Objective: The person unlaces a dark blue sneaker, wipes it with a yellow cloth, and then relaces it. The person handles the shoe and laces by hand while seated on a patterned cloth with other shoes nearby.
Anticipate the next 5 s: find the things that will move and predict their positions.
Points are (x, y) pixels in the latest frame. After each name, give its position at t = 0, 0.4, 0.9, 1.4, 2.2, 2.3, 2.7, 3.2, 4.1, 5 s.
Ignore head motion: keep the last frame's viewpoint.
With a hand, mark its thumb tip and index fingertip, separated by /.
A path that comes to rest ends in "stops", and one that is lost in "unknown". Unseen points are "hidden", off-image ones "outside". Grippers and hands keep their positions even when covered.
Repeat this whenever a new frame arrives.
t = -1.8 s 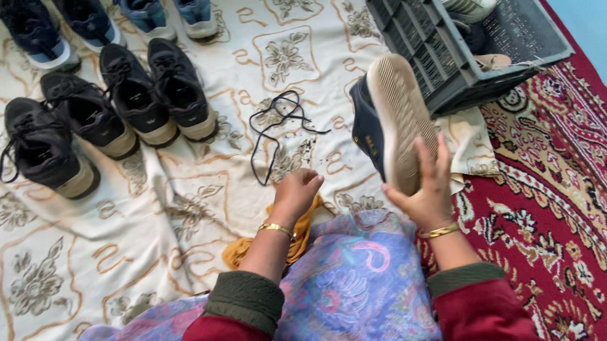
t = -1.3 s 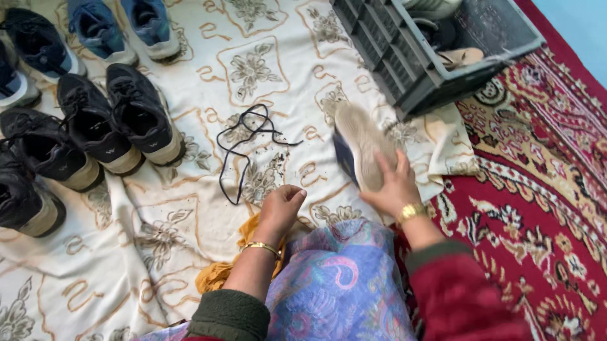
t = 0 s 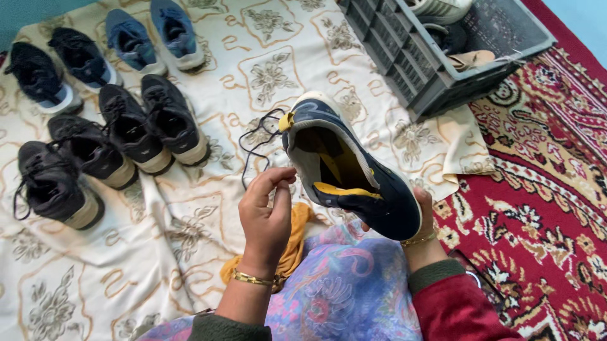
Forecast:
dark blue sneaker with yellow trim: (349, 170) (311, 193) (232, 180) (203, 204) (193, 206) (191, 206) (182, 201) (179, 203) (199, 215) (189, 215)
yellow cloth: (285, 244) (285, 244) (285, 244) (270, 264) (167, 255) (190, 242) (227, 226) (221, 234) (201, 250) (213, 208)
left hand: (284, 181)/(289, 172) (236, 216)/(222, 198) (207, 247)/(200, 233) (221, 239)/(211, 254) (181, 206)/(184, 194) (184, 205)/(181, 195) (182, 202)/(178, 194) (179, 206)/(175, 196) (187, 215)/(185, 198) (187, 223)/(212, 212)
right hand: (422, 187)/(371, 178) (383, 189)/(334, 193) (291, 140)/(266, 158) (293, 236)/(289, 224) (187, 251)/(185, 243) (199, 245)/(191, 239) (196, 225)/(194, 216) (197, 231)/(198, 228) (206, 232)/(203, 232) (190, 212)/(184, 202)

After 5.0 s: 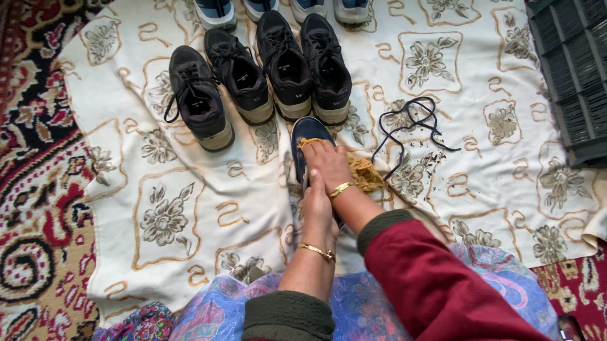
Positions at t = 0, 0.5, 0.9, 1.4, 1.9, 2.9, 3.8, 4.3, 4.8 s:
dark blue sneaker with yellow trim: (311, 166) (314, 164) (330, 167) (348, 177) (349, 183) (323, 174) (316, 201) (321, 197) (297, 185)
yellow cloth: (356, 170) (360, 169) (371, 174) (391, 188) (403, 178) (408, 196) (384, 201) (389, 203) (369, 206)
left hand: (310, 173)/(329, 170) (297, 176)/(320, 169) (303, 172)/(326, 169) (314, 164)/(329, 179) (325, 169)/(337, 178) (334, 167)/(340, 172) (371, 213)/(369, 201) (359, 205)/(358, 193) (324, 183)/(324, 178)
right hand: (310, 163)/(308, 150) (316, 178)/(318, 177) (323, 174)/(326, 171) (347, 184)/(352, 182) (427, 143)/(417, 138) (425, 167)/(417, 161) (400, 192)/(392, 186) (426, 167)/(422, 156) (368, 223)/(380, 191)

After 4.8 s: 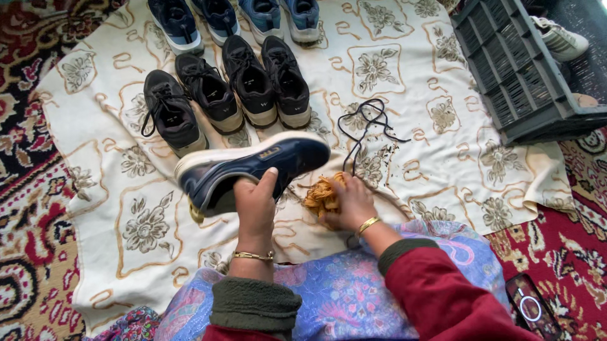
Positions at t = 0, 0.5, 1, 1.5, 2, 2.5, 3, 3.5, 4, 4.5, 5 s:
dark blue sneaker with yellow trim: (251, 172) (312, 193) (301, 211) (294, 204) (298, 192) (300, 197) (313, 173) (307, 196) (314, 206) (322, 217) (326, 205)
yellow cloth: (324, 194) (369, 169) (274, 179) (255, 174) (308, 205) (318, 230) (371, 157) (303, 157) (303, 173) (307, 182) (328, 162)
left hand: (274, 168)/(275, 166) (321, 211)/(319, 209) (301, 211)/(302, 202) (306, 211)/(304, 208) (306, 208)/(310, 203) (274, 162)/(284, 161) (296, 155)/(312, 150) (279, 169)/(302, 156) (276, 178)/(305, 160) (332, 209)/(334, 204) (341, 232)/(338, 220)
right hand: (325, 209)/(332, 180) (379, 177)/(382, 157) (290, 180)/(279, 159) (267, 166)/(257, 164) (332, 221)/(316, 208) (338, 238)/(321, 226) (364, 201)/(385, 166) (312, 180)/(315, 153) (313, 211)/(307, 179) (316, 184)/(312, 167) (335, 172)/(335, 160)

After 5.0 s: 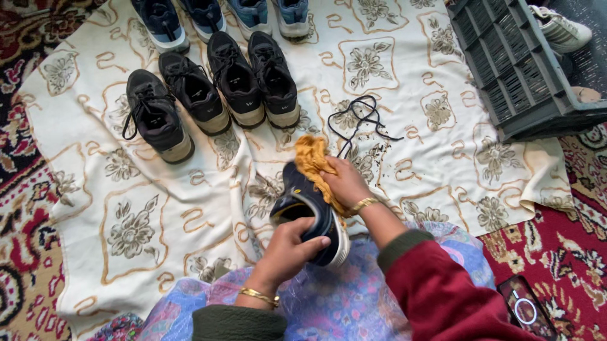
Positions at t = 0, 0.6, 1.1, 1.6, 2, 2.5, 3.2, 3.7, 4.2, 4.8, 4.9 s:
dark blue sneaker with yellow trim: (309, 210) (291, 189) (289, 188) (291, 184) (291, 190) (292, 189) (283, 177) (281, 178) (280, 184) stops
yellow cloth: (315, 163) (291, 156) (279, 170) (309, 188) (276, 141) (305, 162) (300, 178) (309, 202) (312, 227) (296, 230) (298, 227)
left hand: (324, 240)/(322, 226) (307, 234)/(309, 235) (308, 232)/(311, 234) (311, 228)/(312, 230) (267, 184)/(259, 170) (279, 191)/(280, 158) (276, 170)/(273, 168) (274, 170)/(273, 170) (251, 151)/(254, 153) (250, 142)/(256, 149) (248, 142)/(256, 150)
right hand: (322, 174)/(323, 161) (305, 172)/(300, 153) (296, 189)/(289, 185) (306, 189)/(305, 183) (290, 162)/(286, 143) (311, 164)/(304, 149) (311, 204)/(302, 190) (302, 205)/(287, 196) (291, 207)/(276, 202) (263, 198)/(255, 192) (262, 194)/(255, 189)

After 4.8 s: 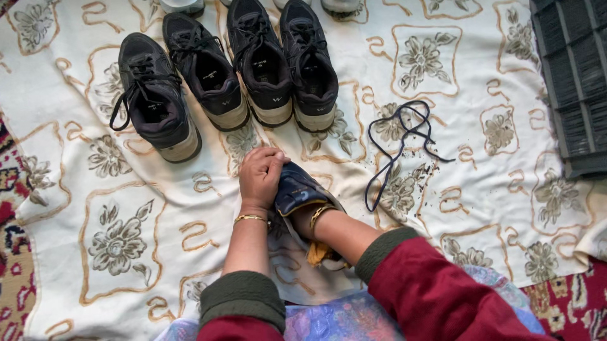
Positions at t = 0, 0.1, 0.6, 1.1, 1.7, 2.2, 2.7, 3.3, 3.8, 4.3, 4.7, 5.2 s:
dark blue sneaker with yellow trim: (305, 201) (306, 199) (307, 197) (306, 196) (307, 192) (310, 195) (316, 197) (305, 188) (337, 142) (386, 188) (409, 205) (354, 199)
yellow cloth: (320, 252) (324, 251) (329, 255) (317, 243) (319, 204) (320, 211) (487, 159) (413, 195) (396, 199) (395, 228) (480, 174) (506, 194)
left hand: (282, 153)/(286, 160) (279, 153)/(286, 160) (281, 153)/(286, 159) (282, 154)/(284, 158) (281, 159)/(280, 161) (288, 158)/(285, 155) (290, 158)/(304, 162) (279, 173)/(296, 159) (305, 161)/(319, 141) (342, 175)/(368, 162) (371, 174)/(387, 174) (341, 194)/(357, 193)
right hand: (285, 211)/(276, 201) (286, 208)/(277, 200) (319, 234)/(327, 233) (293, 203)/(296, 195) (336, 216)/(336, 213) (333, 211)/(332, 201) (493, 184)/(520, 172) (431, 200)/(439, 187) (411, 201)/(415, 184) (440, 190)/(405, 176) (468, 184)/(456, 157) (549, 185)/(535, 167)

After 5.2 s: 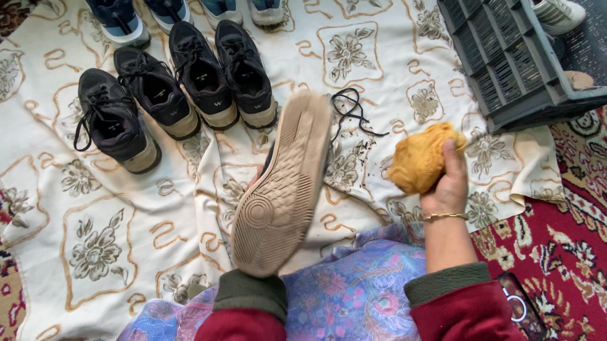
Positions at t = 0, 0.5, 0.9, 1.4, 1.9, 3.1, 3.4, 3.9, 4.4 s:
dark blue sneaker with yellow trim: (283, 183) (334, 192) (312, 190) (268, 188) (265, 197) (252, 204) (257, 206) (259, 194) (234, 181)
yellow cloth: (423, 157) (403, 164) (384, 167) (363, 172) (298, 168) (306, 176) (271, 159) (274, 123) (281, 240)
left hand: (271, 181)/(289, 178) (284, 160)/(293, 171) (274, 177)/(279, 187) (234, 173)/(257, 178) (258, 166)/(275, 178) (230, 174)/(258, 158) (250, 171)/(267, 160) (244, 175)/(267, 161) (203, 170)/(230, 161)
right hand: (451, 141)/(444, 128) (421, 146)/(411, 135) (404, 148)/(397, 140) (376, 157)/(374, 144) (291, 184)/(300, 168) (315, 178)/(315, 165) (268, 185)/(274, 166) (264, 146)/(279, 127) (266, 247)/(271, 230)

